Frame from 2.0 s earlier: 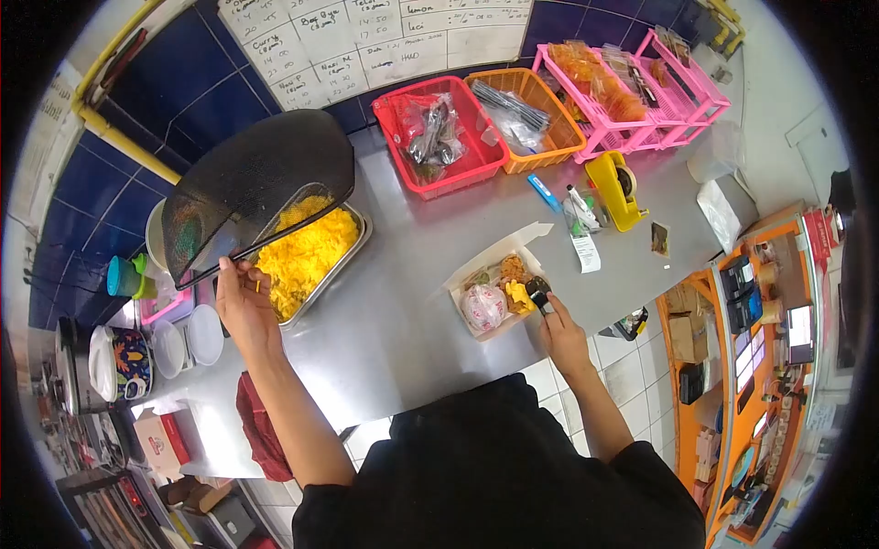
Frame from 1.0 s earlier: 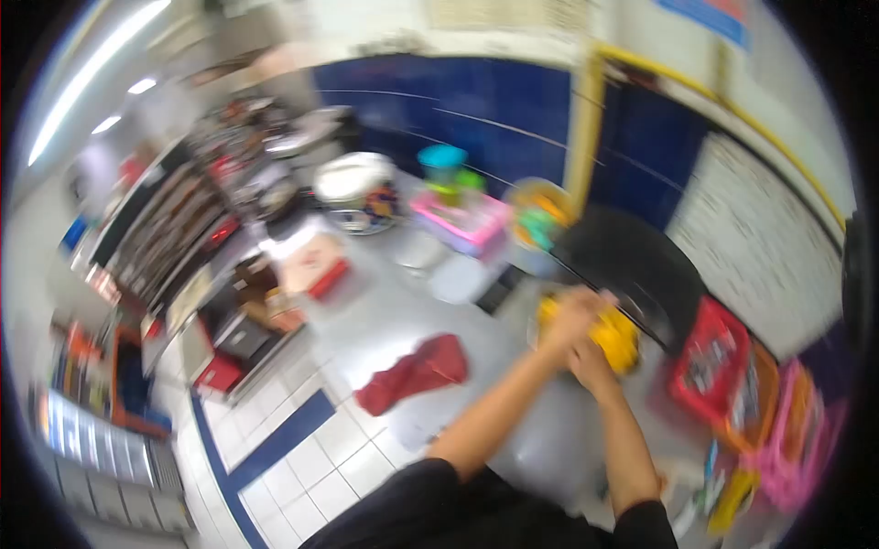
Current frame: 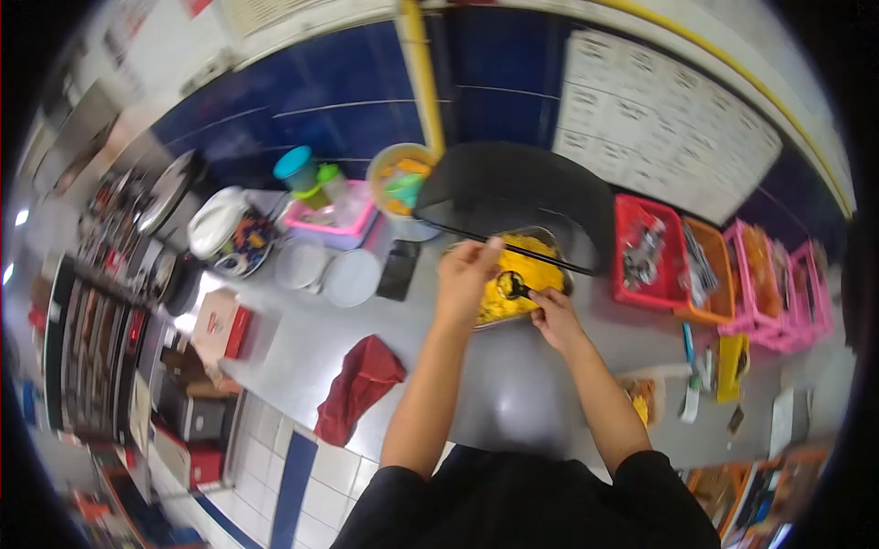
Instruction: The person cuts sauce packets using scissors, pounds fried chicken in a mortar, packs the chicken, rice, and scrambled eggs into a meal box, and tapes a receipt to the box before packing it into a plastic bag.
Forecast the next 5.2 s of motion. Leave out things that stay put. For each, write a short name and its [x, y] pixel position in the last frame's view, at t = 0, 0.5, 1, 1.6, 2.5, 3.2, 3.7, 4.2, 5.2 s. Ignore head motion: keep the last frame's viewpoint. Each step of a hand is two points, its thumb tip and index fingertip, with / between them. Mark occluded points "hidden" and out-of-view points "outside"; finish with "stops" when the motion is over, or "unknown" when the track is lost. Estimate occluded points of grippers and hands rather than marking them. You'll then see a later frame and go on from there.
black mesh food cover: [518, 199] [524, 210] [525, 211] [517, 214] [507, 269] [514, 265] [492, 286] [488, 291] [523, 266]
black serving scoop: [514, 285] [669, 405] [648, 418] [655, 397] [487, 284] stops
left hand: [498, 241]/[498, 254] [498, 254]/[498, 262] [498, 258]/[499, 264] [491, 261]/[489, 275] [467, 357]/[468, 363] [464, 338]/[467, 341] [420, 358]/[425, 358] [424, 365]/[425, 366] [627, 394]/[631, 365]
right hand: [532, 294]/[538, 299] [680, 426]/[678, 430] [652, 442]/[659, 442] [665, 417]/[663, 420] [505, 361]/[501, 346] [539, 427]/[530, 417] [537, 429]/[529, 420] [545, 429]/[538, 419] [689, 392]/[702, 357]

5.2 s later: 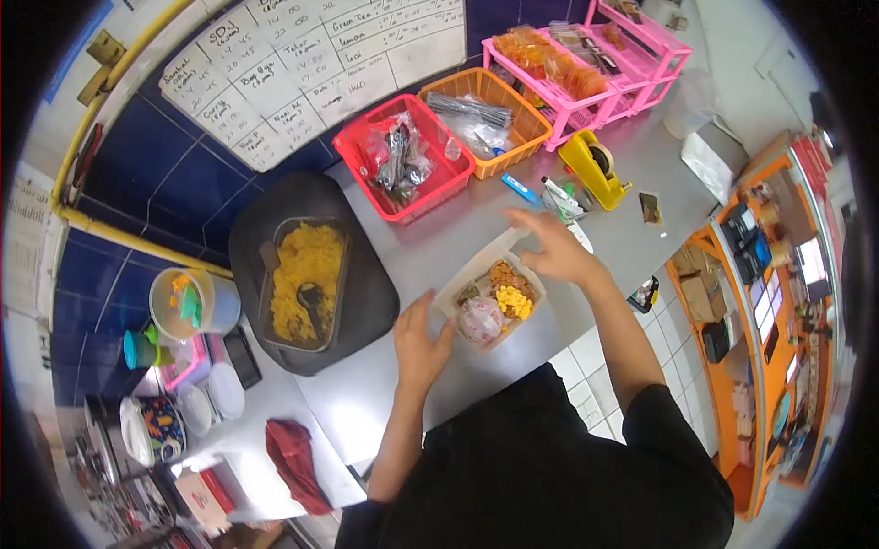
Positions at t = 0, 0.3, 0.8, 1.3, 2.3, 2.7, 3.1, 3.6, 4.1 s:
left hand: [450, 322]/[429, 294] [485, 334]/[453, 318] [448, 347]/[454, 331] [454, 331]/[452, 327] [702, 251]/[689, 248] [700, 252]/[686, 249] [700, 255]/[685, 251] [699, 261]/[684, 256] [686, 268]/[670, 264]
right hand: [530, 257]/[514, 212] [535, 301]/[521, 270] [548, 285]/[529, 276] [535, 281]/[542, 283] [811, 267]/[824, 264] [812, 266]/[825, 262] [795, 281]/[810, 280] [792, 272]/[806, 263] [781, 264]/[793, 258]

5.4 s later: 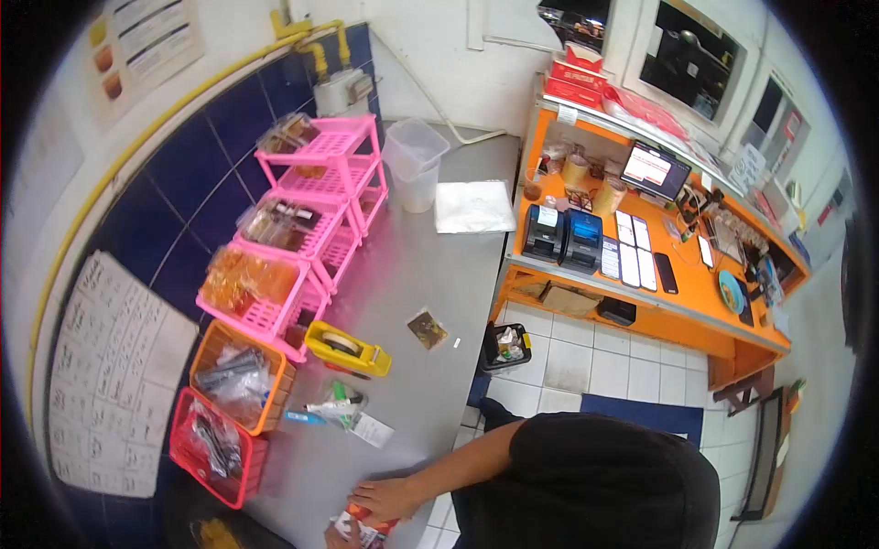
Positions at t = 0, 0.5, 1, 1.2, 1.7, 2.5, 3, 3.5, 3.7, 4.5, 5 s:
red cardboard meal box: [365, 523] [384, 509] [384, 509] [384, 509] [391, 508] [370, 491] stops
white paper receipt: [372, 430] [372, 430] [372, 430] [372, 430] [372, 430] [372, 430] [422, 420] [466, 339] [449, 335] [365, 489] [366, 484]
left hand: [372, 536]/[354, 515] [356, 430]/[362, 428] [362, 351]/[366, 352] [384, 365]/[388, 364] [401, 508]/[413, 504] [374, 540]/[368, 544] [357, 442]/[347, 440] [378, 356]/[380, 354] [392, 372]/[388, 375] [346, 501]/[350, 502] [348, 491]/[348, 512]
right hand: [393, 517]/[360, 513] [400, 526]/[370, 520] [420, 495]/[401, 496] [420, 491]/[401, 493] [424, 496]/[386, 495] [386, 445]/[384, 429] [421, 420]/[406, 409] [478, 337]/[456, 325] [465, 335]/[436, 322] [377, 482]/[340, 470] [381, 483]/[340, 466]

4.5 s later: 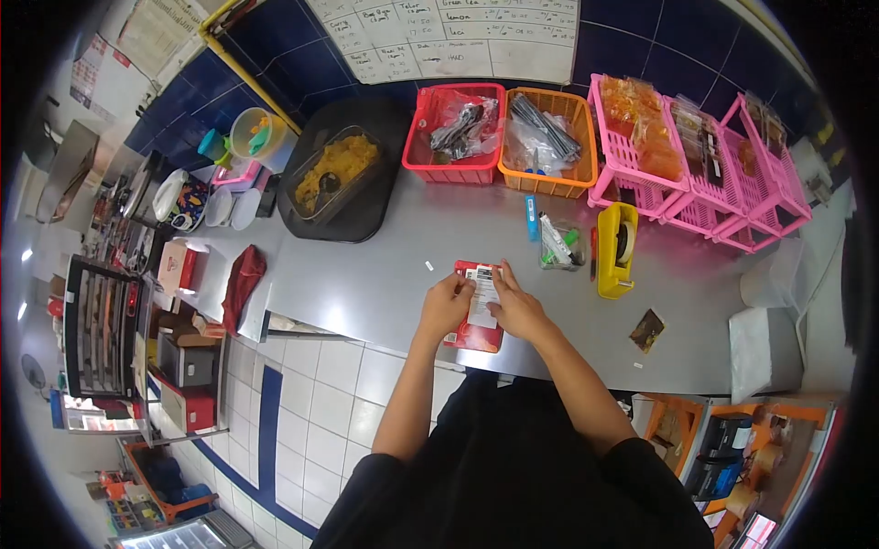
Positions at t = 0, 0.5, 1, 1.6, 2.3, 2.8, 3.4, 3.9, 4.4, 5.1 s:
red cardboard meal box: [475, 306] [475, 306] [475, 306] [475, 306] [475, 306] [475, 306] [475, 306] [475, 306] [475, 306] [487, 292]
white paper receipt: [483, 298] [486, 297] [489, 296] [492, 294] [486, 283] stops
dark sauce packet: [647, 331] [647, 331] [647, 331] [647, 331] [647, 331] [616, 338] [564, 349] [364, 300] [379, 291] [379, 291]
left hand: [469, 281]/[465, 284] [475, 279]/[447, 281] [621, 273]/[615, 274] [607, 310]/[603, 310] [490, 329]/[470, 297] unknown
right hand: [494, 309]/[498, 267] [492, 313]/[502, 267] [491, 312]/[492, 291] [507, 311]/[499, 302] [571, 335]/[578, 316] unknown

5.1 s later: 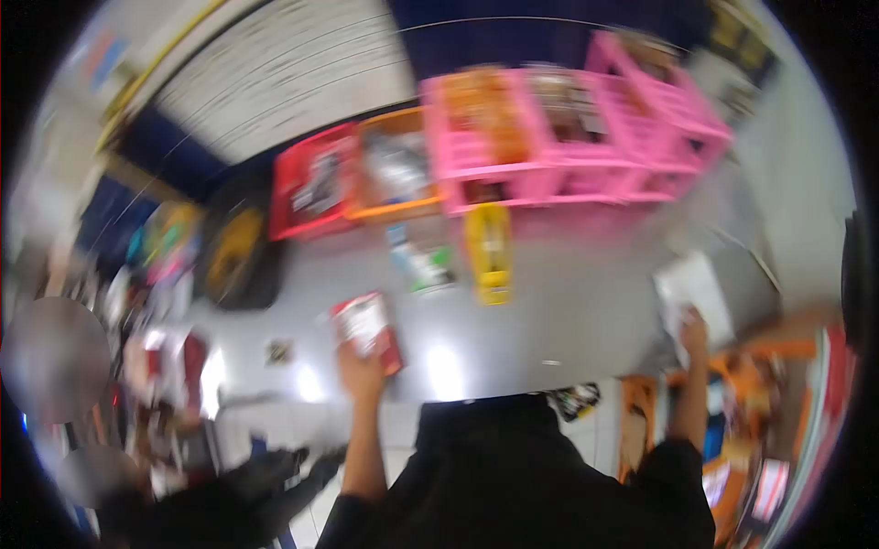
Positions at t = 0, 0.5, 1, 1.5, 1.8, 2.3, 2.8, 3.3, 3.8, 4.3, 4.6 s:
red cardboard meal box: [367, 334] [447, 359] [442, 362] stops
white paper receipt: [365, 324] [448, 352] stops
clear plastic carrier bag: [691, 298] [691, 298] [693, 304] [694, 305] [696, 303] [751, 282] [469, 354] [368, 461] [329, 420] [301, 372] [291, 354]
left hand: [378, 340]/[352, 342] [458, 376]/[414, 355] [451, 377]/[406, 358] [452, 375]/[407, 357] [448, 377]/[402, 359] [450, 380]/[407, 360] [433, 393]/[445, 383] [318, 427]/[331, 415] [285, 391]/[283, 391] [230, 375]/[226, 384] [269, 364]/[255, 340]
right hand: [684, 323]/[686, 308] [685, 317]/[700, 299] [693, 302]/[690, 313] [691, 309]/[689, 310] [692, 309]/[689, 310] [767, 272]/[763, 272] [465, 410]/[464, 384] [399, 411]/[381, 417] [331, 408]/[332, 399] [347, 365]/[345, 348] [294, 377]/[283, 360]

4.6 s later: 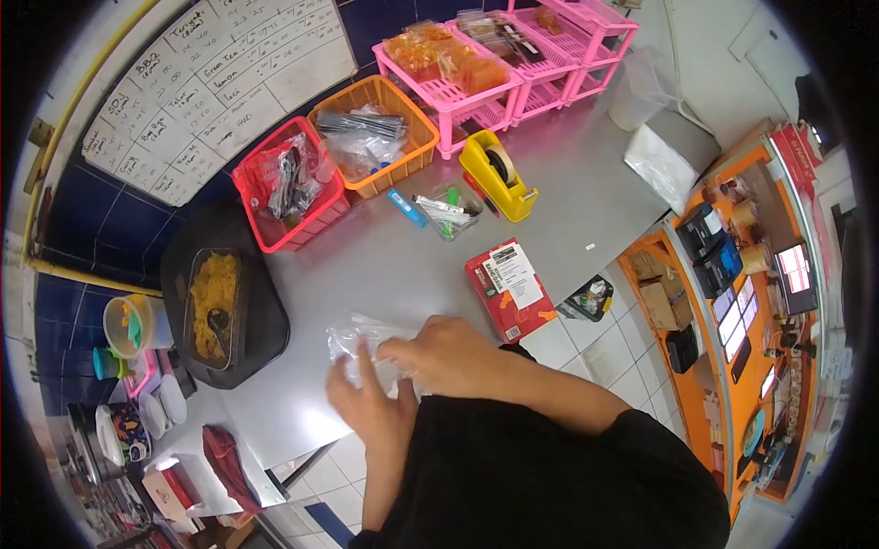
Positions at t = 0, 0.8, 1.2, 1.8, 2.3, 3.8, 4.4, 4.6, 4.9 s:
red cardboard meal box: [510, 291] [512, 385] [553, 251] [508, 289] [498, 279] [503, 262] stops
white paper receipt: [518, 276] hidden hidden [521, 287] [508, 274] [507, 250] [507, 250] [507, 250] hidden
clear plastic carrier bag: [374, 351] [395, 359] [498, 253] [501, 311] [503, 300] [487, 320] [487, 320] [487, 320] [505, 281]
small clear plastic packet: hidden hidden hidden hidden hidden [324, 160] [373, 330] [333, 253] [505, 264]
left hand: [355, 379]/[334, 349] [387, 335]/[380, 317] [491, 378]/[491, 338] [456, 321]/[463, 319] [442, 305]/[450, 306] [367, 322]/[372, 314] [332, 311]/[325, 301] [339, 256]/[328, 259] [548, 280]/[554, 266]
right hand: [406, 365]/[385, 351] [492, 379]/[462, 307] [568, 241]/[553, 225] [535, 319]/[542, 300] [528, 301]/[531, 273] [323, 161]/[335, 165] [410, 264]/[417, 232] [550, 235]/[570, 216] [573, 225]/[575, 233]

